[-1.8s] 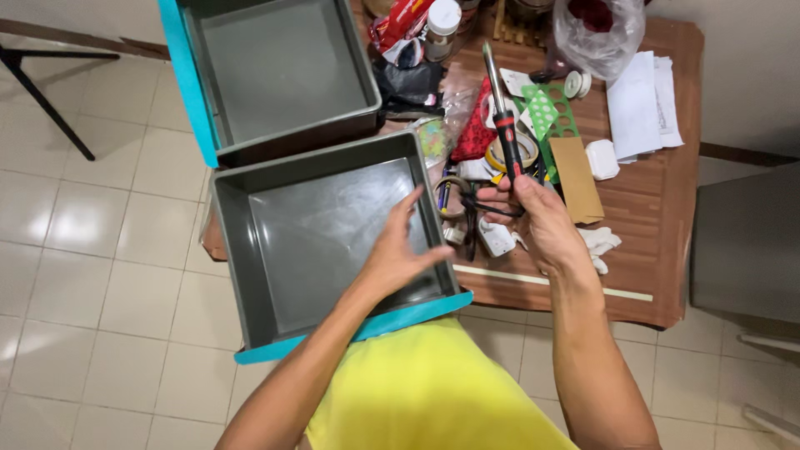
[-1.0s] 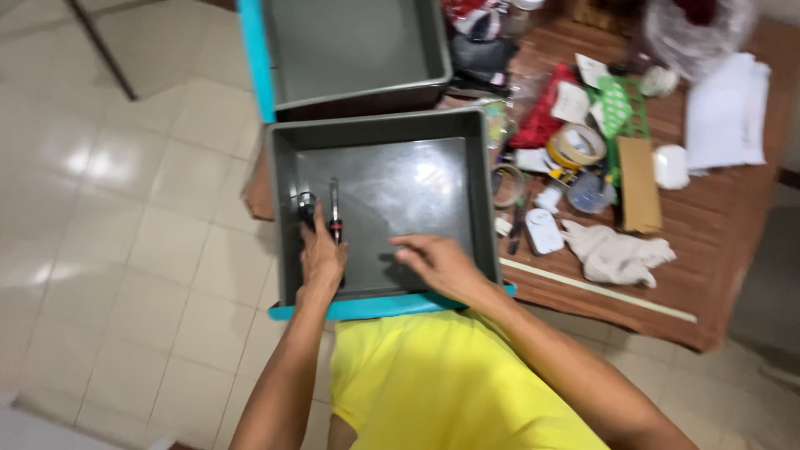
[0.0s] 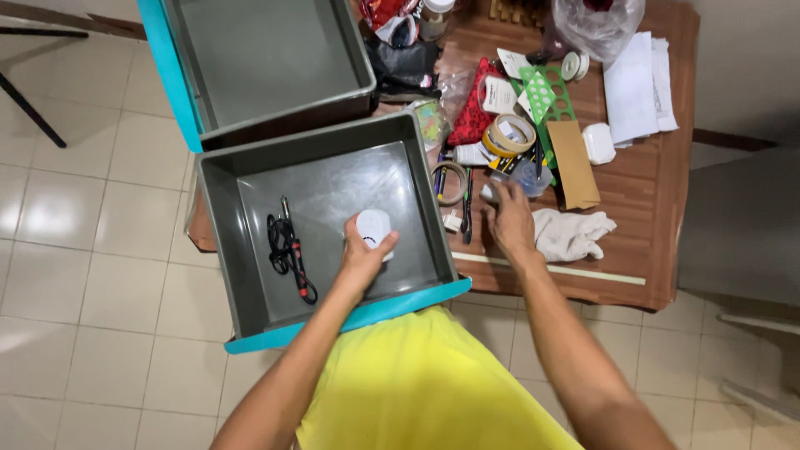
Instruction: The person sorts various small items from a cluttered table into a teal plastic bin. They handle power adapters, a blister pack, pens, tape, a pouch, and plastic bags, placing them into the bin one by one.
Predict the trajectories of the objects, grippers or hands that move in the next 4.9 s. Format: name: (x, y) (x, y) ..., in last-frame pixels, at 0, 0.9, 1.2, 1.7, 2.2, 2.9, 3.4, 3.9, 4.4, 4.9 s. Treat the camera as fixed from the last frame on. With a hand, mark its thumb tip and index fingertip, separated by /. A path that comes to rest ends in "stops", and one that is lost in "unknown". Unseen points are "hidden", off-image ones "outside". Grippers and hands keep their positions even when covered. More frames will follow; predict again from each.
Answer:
red and black soldering iron with cord: (295, 250) (295, 250) (295, 250) (295, 250) (283, 231) (279, 241) stops
white rounded plug-in device: (374, 233) (406, 265) (415, 264) (405, 269) (351, 280) (279, 293) stops
small white adapter: (490, 193) (428, 265) (433, 262) (377, 270) (323, 279) (304, 275) stops
white tube: (471, 155) (471, 155) (471, 155) (471, 155) (471, 155) (463, 157) (497, 185) (443, 238) (395, 244) (418, 237)
yellow and black carded pack: (502, 164) (502, 164) (502, 164) (502, 164) (502, 164) (502, 164) (502, 164) (502, 164) (502, 164) (527, 178)
left hand: (394, 235)/(360, 215) (388, 258)/(388, 248) (422, 275)/(418, 242) (407, 288)/(413, 254) (325, 281)/(321, 270) (390, 251)/(389, 242) (404, 263)/(404, 255) (430, 262)/(449, 228) (414, 251)/(391, 239) (444, 208)/(443, 199)
right hand: (487, 204)/(492, 181) (473, 217)/(468, 209) (478, 199)/(481, 198) (428, 228)/(412, 199) (441, 231)/(424, 207) (464, 155)/(471, 172) (507, 192)/(483, 187) (452, 245)/(451, 231) (461, 164)/(471, 173) (522, 184)/(515, 185)

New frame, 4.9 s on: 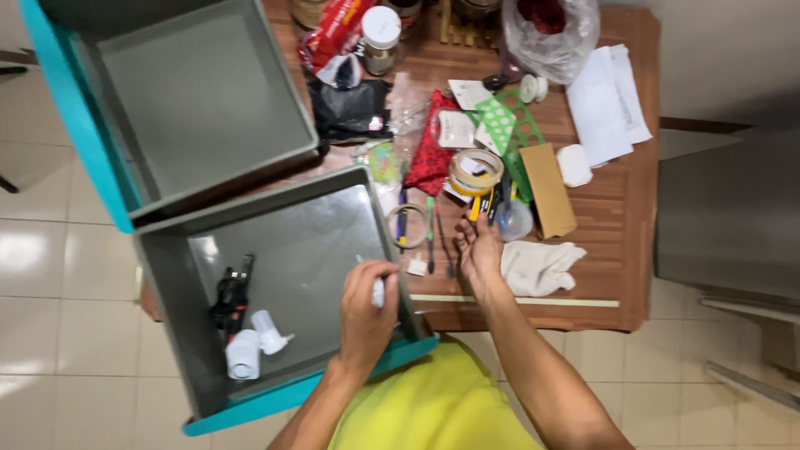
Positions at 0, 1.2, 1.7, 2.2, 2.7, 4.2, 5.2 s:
coin battery blister pack: (476, 210) (461, 220) (453, 244) (460, 256) (436, 252) (472, 230) (346, 313)
green circle stencil: (510, 127) (510, 127) (512, 135) (533, 134) (292, 273) (359, 293) (359, 293)
yellow and black carded pack: (489, 206) (539, 128) stops
left hand: (392, 278)/(391, 268) (453, 241)/(450, 230) (450, 277)/(440, 262) (458, 314)/(450, 298) (273, 310)/(265, 296) (452, 308)/(452, 285) (333, 326)/(331, 312)
right hand: (485, 214)/(478, 214) (560, 178)/(556, 169) (509, 189)/(531, 162) (553, 168)/(558, 162) (358, 289)/(356, 264) (484, 249)/(482, 234) (442, 314)/(438, 323)

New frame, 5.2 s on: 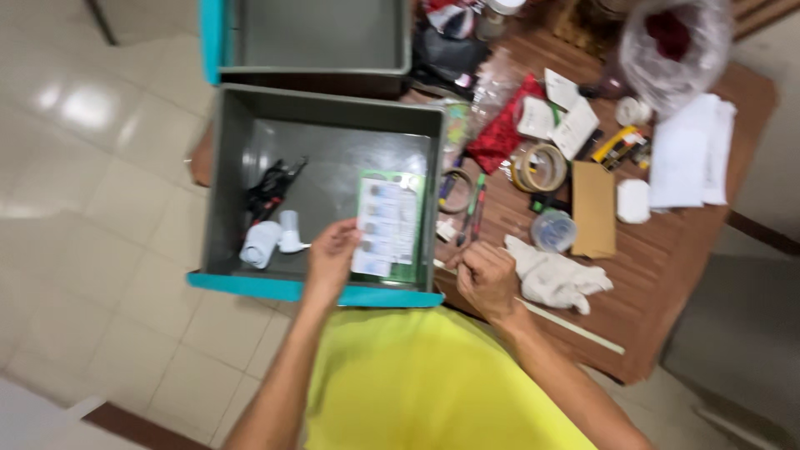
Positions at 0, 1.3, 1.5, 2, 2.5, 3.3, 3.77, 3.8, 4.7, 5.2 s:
bunch of toothbrushes: (474, 210) (493, 210) (528, 215) (578, 217) (594, 209) (525, 261) (510, 247) (511, 245) (527, 215) (627, 225)
thin tape roll: (454, 191) (463, 183) (468, 203) (479, 247) stops
left hand: (360, 232)/(363, 221) (479, 207)/(482, 193) (482, 187)/(482, 160) (469, 174)/(463, 150) (498, 198)/(496, 204) (524, 224)/(535, 239) (529, 228)/(528, 223) (531, 230)/(531, 224) (549, 236)/(543, 217) (545, 200)/(546, 176)
right hand: (464, 259)/(457, 265) (493, 221)/(500, 222) (529, 210)/(526, 216) (575, 226)/(571, 216) (584, 220)/(582, 210) (529, 272)/(543, 243) (549, 242)/(539, 227) (552, 241)/(539, 228) (557, 233)/(514, 216) (625, 218)/(606, 214)

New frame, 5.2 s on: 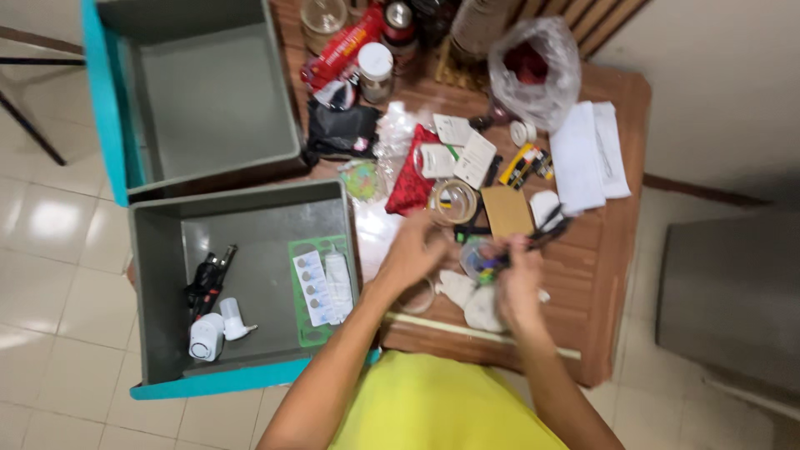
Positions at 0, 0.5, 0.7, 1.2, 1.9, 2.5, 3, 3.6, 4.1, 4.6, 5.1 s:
bunch of toothbrushes: (525, 244) (518, 231) (501, 226) (501, 227) (512, 242) (547, 249) (583, 248) (651, 265) (595, 255) (527, 262) (534, 244)
red pouch with yellow zipper: (411, 172) (438, 159) (450, 190) (434, 201) stops
clear plastic bag: (394, 140) (394, 140) (394, 140) (437, 132) (463, 218) (491, 246) (525, 237) (610, 234) (429, 149) (401, 155) (401, 155)
small round clear container: (478, 257) (478, 257) (478, 257) (478, 257) (478, 257) (478, 257) (478, 257) (478, 257) (478, 257) (478, 257) (444, 248)
left hand: (444, 239)/(441, 217) (440, 202)/(435, 169) (452, 234)/(469, 202) (407, 156)/(410, 144) (466, 259)/(450, 229) (444, 312)/(460, 301) (470, 339)/(473, 327) (492, 276)/(465, 253) (419, 183)/(399, 174) (426, 234)/(396, 224) (462, 266)/(444, 225)
right hand: (520, 238)/(505, 238) (508, 226)/(499, 231) (489, 221)/(482, 217) (489, 218)/(481, 218) (497, 234)/(494, 239) (531, 241)/(524, 235) (571, 238)/(570, 235) (645, 250)/(631, 250) (576, 250)/(567, 240) (512, 270)/(502, 250) (522, 251)/(508, 251)

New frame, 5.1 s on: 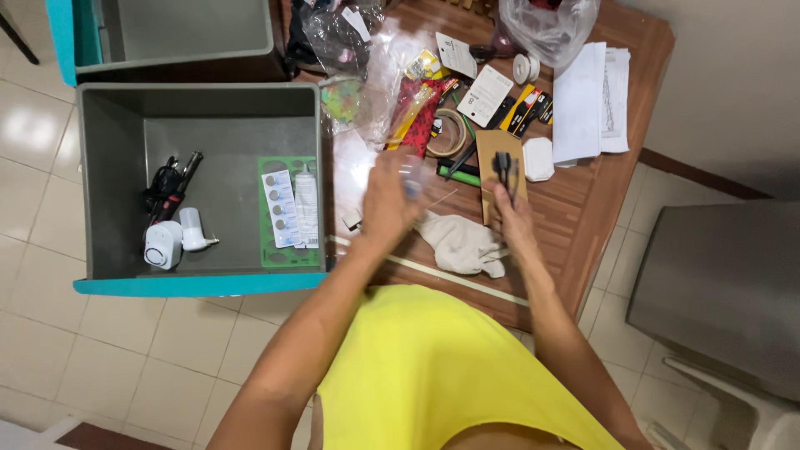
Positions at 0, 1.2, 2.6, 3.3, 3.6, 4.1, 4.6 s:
bunch of toothbrushes: (506, 185) (411, 224) (400, 234) (359, 233) (376, 216) (377, 147) (353, 126)
small round clear container: (412, 181) (352, 165) stops
yellow-green carded pack: (485, 95) (485, 95) (485, 95) (485, 95) (478, 95) (425, 132) (389, 120)
left hand: (424, 197)/(408, 149) (417, 210)/(434, 211) (416, 235)/(413, 215) (372, 229)/(381, 239) (389, 223)/(391, 235) (390, 149)/(400, 142) (377, 132)/(376, 133)
right hand: (492, 191)/(480, 193) (430, 247)/(420, 259) (419, 265)/(419, 253) (449, 201)/(442, 197) (475, 103)/(497, 74) (442, 141)/(445, 143) (438, 93)/(458, 68)

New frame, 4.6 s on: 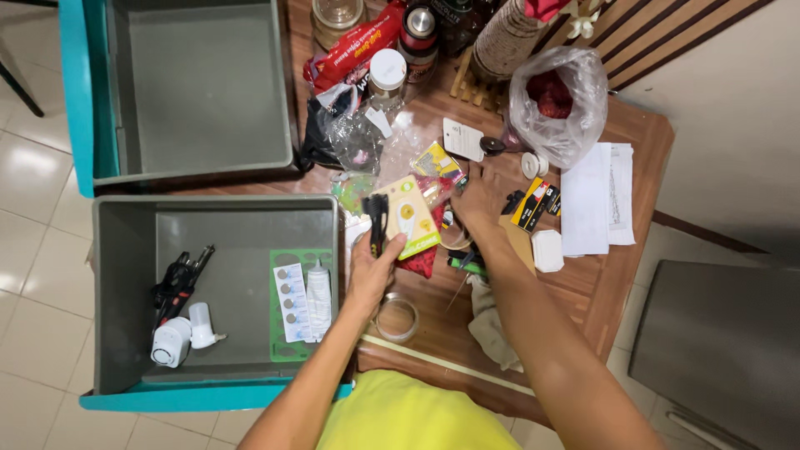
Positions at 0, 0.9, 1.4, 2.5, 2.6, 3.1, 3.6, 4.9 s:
bunch of toothbrushes: (378, 233) (415, 299) (370, 316) (250, 321) (256, 324) (233, 302) (231, 315) (322, 357)
yellow-green carded pack: (409, 217) (451, 292) (396, 314) (256, 345) (264, 344) (237, 338) (253, 344) (253, 344)
yellow and black carded pack: (531, 204) (542, 206) (416, 279) hidden hidden hidden hidden (269, 350)
left hand: (401, 240)/(400, 239) (433, 313)/(427, 284) (395, 334)/(380, 308) (247, 346)/(255, 333) (250, 347)/(259, 334) (240, 318)/(243, 318) (239, 326)/(238, 325) (334, 345)/(337, 350)
right hand: (454, 186)/(473, 163) (532, 222)/(531, 215) (415, 292)/(407, 263) (270, 329)/(277, 296) (276, 325)/(284, 286) (252, 338)/(262, 309) (246, 346)/(250, 324) (459, 289)/(454, 284)

